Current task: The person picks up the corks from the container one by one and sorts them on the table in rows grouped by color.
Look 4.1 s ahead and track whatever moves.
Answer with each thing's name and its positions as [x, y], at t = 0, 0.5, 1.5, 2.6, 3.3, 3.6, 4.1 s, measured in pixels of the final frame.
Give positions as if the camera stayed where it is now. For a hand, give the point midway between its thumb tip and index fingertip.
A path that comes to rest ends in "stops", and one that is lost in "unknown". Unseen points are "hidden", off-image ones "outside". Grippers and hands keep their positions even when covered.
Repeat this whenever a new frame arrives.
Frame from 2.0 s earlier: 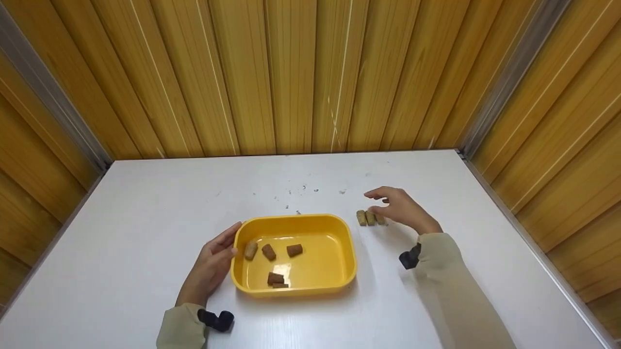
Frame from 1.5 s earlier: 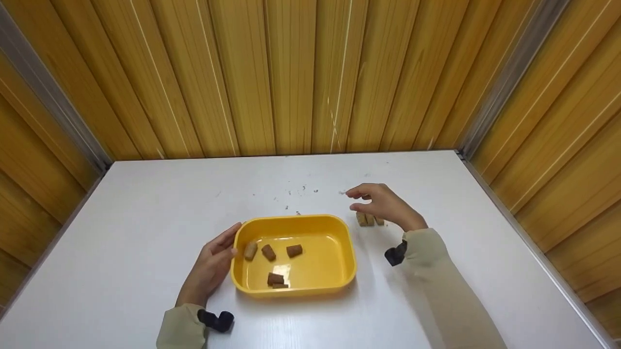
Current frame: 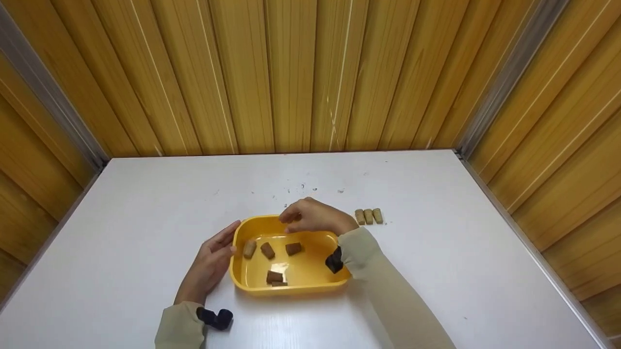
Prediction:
light tan cork: [249, 249] [249, 249] [248, 248] [247, 250] [257, 250] [262, 241] [285, 227]
right hand: [288, 230] [273, 235] [253, 259] [253, 261] [262, 258] [268, 251] [290, 237]

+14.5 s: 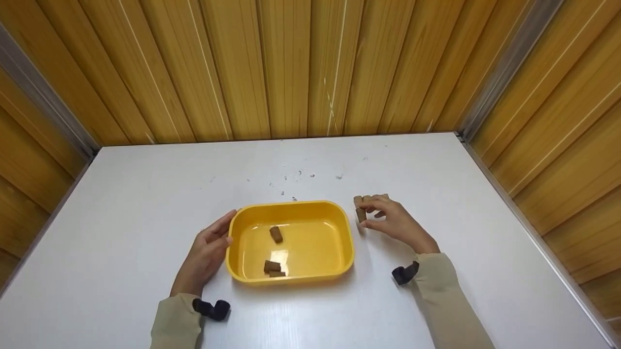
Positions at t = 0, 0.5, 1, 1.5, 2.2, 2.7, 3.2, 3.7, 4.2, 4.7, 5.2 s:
right hand: [364, 217] [368, 224] [366, 223] [367, 224] [367, 224] [371, 225] [370, 225] [370, 225] [370, 219] [360, 208] [339, 202]

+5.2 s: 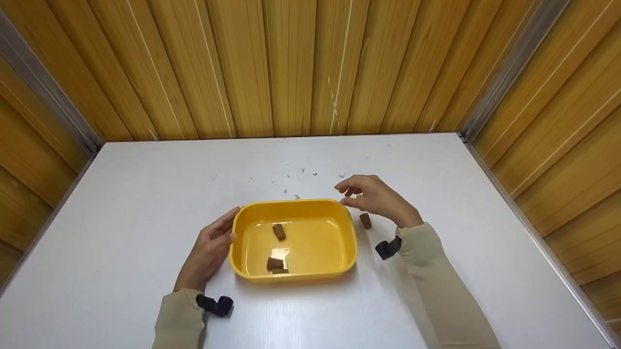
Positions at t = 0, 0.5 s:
right hand: [343, 200] [317, 207]

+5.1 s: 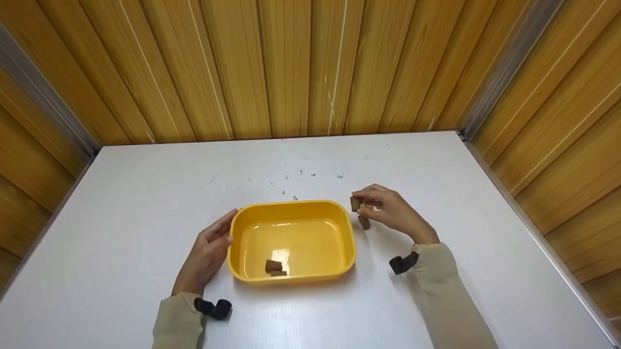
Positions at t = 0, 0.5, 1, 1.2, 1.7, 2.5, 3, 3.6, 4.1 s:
dark brown cork: [355, 205] [368, 213] [373, 219] stops
right hand: [360, 207] [373, 215] [379, 221] [381, 223] [383, 223] [383, 222] [383, 222] [378, 213] [362, 205]

